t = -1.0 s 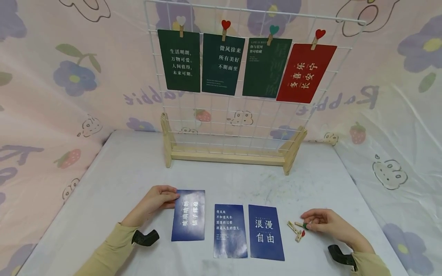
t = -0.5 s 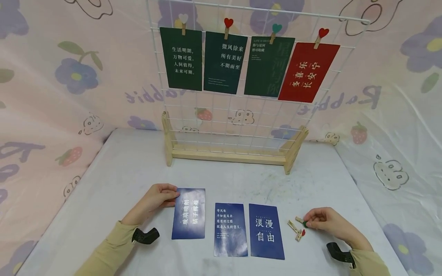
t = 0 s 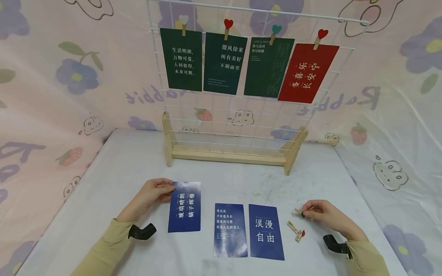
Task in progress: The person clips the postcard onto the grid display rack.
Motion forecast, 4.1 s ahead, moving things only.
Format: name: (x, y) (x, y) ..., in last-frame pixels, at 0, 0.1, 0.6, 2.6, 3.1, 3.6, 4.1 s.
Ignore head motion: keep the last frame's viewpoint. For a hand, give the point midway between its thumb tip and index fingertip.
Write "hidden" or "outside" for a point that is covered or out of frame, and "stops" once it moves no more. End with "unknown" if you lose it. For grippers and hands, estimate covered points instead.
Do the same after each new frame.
blue postcard with large sideways text: (185, 206) (185, 206) (188, 204) hidden (192, 160) (192, 152) (192, 145)
wooden clip with dark green heart: (300, 213) (300, 209) (292, 194) (250, 153) (242, 151) (234, 146) (228, 135)
right hand: (306, 214) (306, 210) (297, 194) (254, 151) (246, 149) (237, 143) (230, 133)

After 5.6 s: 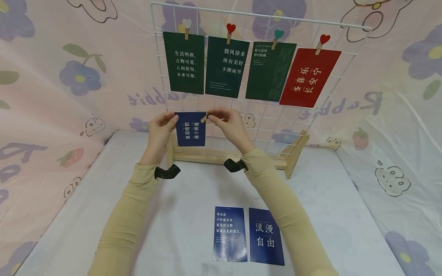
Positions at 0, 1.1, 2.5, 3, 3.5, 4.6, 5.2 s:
wooden clip with dark green heart: (205, 118) (203, 111) (196, 108) (193, 108) stops
right hand: (210, 114) (207, 106) (200, 103) (197, 104) stops

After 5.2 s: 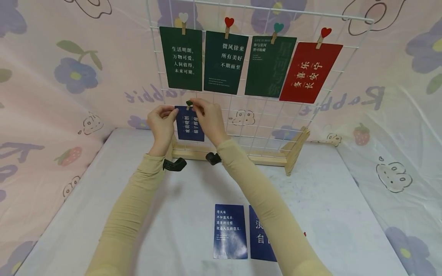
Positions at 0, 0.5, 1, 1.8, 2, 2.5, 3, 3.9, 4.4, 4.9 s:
left hand: (177, 107) (177, 107) (172, 108) (196, 138) (199, 146) (207, 163) (211, 177) (213, 193) (214, 198) (216, 202)
right hand: (192, 102) (198, 107) (206, 114) (231, 128) (239, 133) (259, 144) (281, 158) (303, 188) (307, 203) (305, 211)

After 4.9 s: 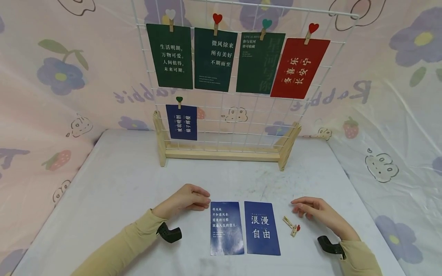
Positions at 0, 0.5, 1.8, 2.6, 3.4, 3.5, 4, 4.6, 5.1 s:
blue postcard with lines of small text: (227, 228) (227, 228) (227, 228) (224, 227) (222, 215) (222, 215) (218, 205) stops
left hand: (211, 200) (212, 203) (215, 208) (212, 204) (212, 194) (212, 194) (209, 185) stops
right hand: (298, 205) (298, 206) (299, 207) (295, 212) (289, 217) stops

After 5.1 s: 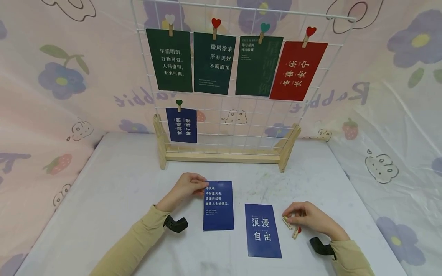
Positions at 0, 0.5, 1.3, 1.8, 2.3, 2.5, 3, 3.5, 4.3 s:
blue postcard with lines of small text: (218, 205) (219, 205) (220, 199) (219, 197) (219, 194) (218, 192) (219, 181) (219, 173) (220, 158)
wooden clip with yellow heart: (287, 222) (286, 219) (287, 214) (280, 205) (277, 188) (273, 184) (266, 177) (259, 171) (249, 154)
left hand: (209, 185) (210, 185) (209, 180) (208, 178) (208, 175) (208, 173) (208, 165) (209, 156) (209, 141)
right hand: (288, 220) (289, 217) (293, 214) (286, 203) (279, 187) (275, 182) (268, 176) (261, 171) (251, 154)

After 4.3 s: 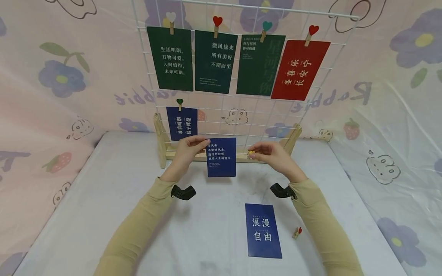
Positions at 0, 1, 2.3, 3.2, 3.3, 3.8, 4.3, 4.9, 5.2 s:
blue postcard with lines of small text: (221, 157) (226, 144) (227, 137) (226, 132) (226, 132) (227, 131) stops
wooden clip with yellow heart: (250, 154) (245, 135) (242, 119) (238, 113) (238, 113) (238, 111) stops
left hand: (210, 141) (215, 128) (217, 120) (218, 115) (218, 115) (218, 114) stops
right hand: (252, 154) (247, 134) (246, 116) (243, 110) (243, 110) (243, 108) stops

